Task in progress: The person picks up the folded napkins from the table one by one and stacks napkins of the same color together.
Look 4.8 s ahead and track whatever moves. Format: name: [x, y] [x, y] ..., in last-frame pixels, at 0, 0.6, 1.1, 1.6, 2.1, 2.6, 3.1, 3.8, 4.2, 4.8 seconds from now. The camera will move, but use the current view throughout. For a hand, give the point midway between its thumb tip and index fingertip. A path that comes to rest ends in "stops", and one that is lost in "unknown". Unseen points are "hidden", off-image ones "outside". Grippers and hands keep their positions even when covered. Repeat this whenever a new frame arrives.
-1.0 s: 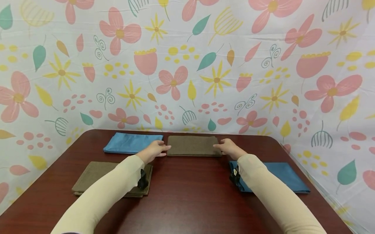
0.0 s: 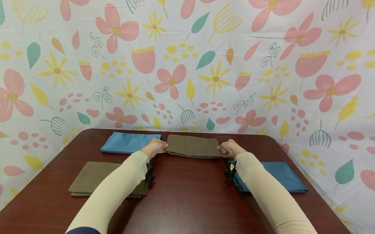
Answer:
folded olive-brown napkin: [193, 146] [192, 145] [187, 143] [184, 141] [174, 142] [162, 142] [149, 147] [131, 155] [123, 160] [116, 171]
left hand: [174, 144] [171, 144] [165, 141] [161, 138] [151, 137] [139, 139] [122, 144] [102, 153] [95, 158] [87, 169]
right hand: [226, 147] [225, 148] [220, 145] [218, 145] [209, 146] [200, 147] [186, 152] [169, 160] [164, 164] [157, 173]

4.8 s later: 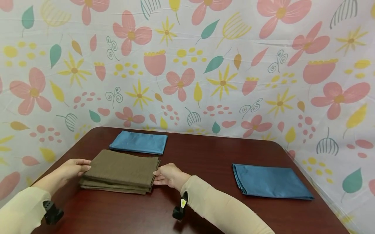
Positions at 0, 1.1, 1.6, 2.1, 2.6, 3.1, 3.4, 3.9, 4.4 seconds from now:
right hand: [163, 171] [158, 173] [166, 165] [171, 154] [174, 146] [175, 144] [174, 143] [177, 143] [178, 145]

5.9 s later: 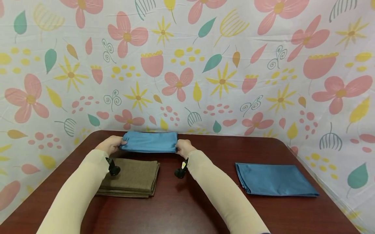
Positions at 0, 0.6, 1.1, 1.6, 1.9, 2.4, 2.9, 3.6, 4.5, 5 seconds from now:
folded blue satin napkin: [149, 142] [157, 137] [168, 137] [174, 136] [179, 136] [188, 137] [198, 137] [218, 140] [243, 149] [257, 158]
left hand: [133, 143] [140, 136] [151, 136] [156, 136] [159, 135] [168, 137] [177, 136] [196, 140] [218, 150] [231, 157]
right hand: [182, 143] [189, 137] [201, 135] [209, 135] [214, 136] [224, 139] [235, 137] [255, 139] [281, 147] [297, 155]

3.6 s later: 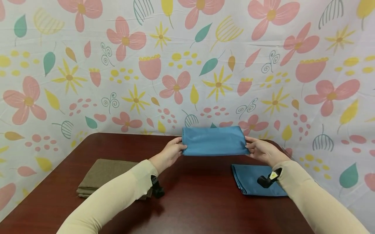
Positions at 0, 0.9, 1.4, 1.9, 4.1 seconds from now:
folded blue satin napkin: [214, 141] [238, 150] [252, 158] [263, 165] [272, 179]
left hand: [193, 142] [214, 152] [227, 158] [237, 164] [229, 168]
right hand: [251, 140] [275, 148] [291, 155] [303, 164] unknown

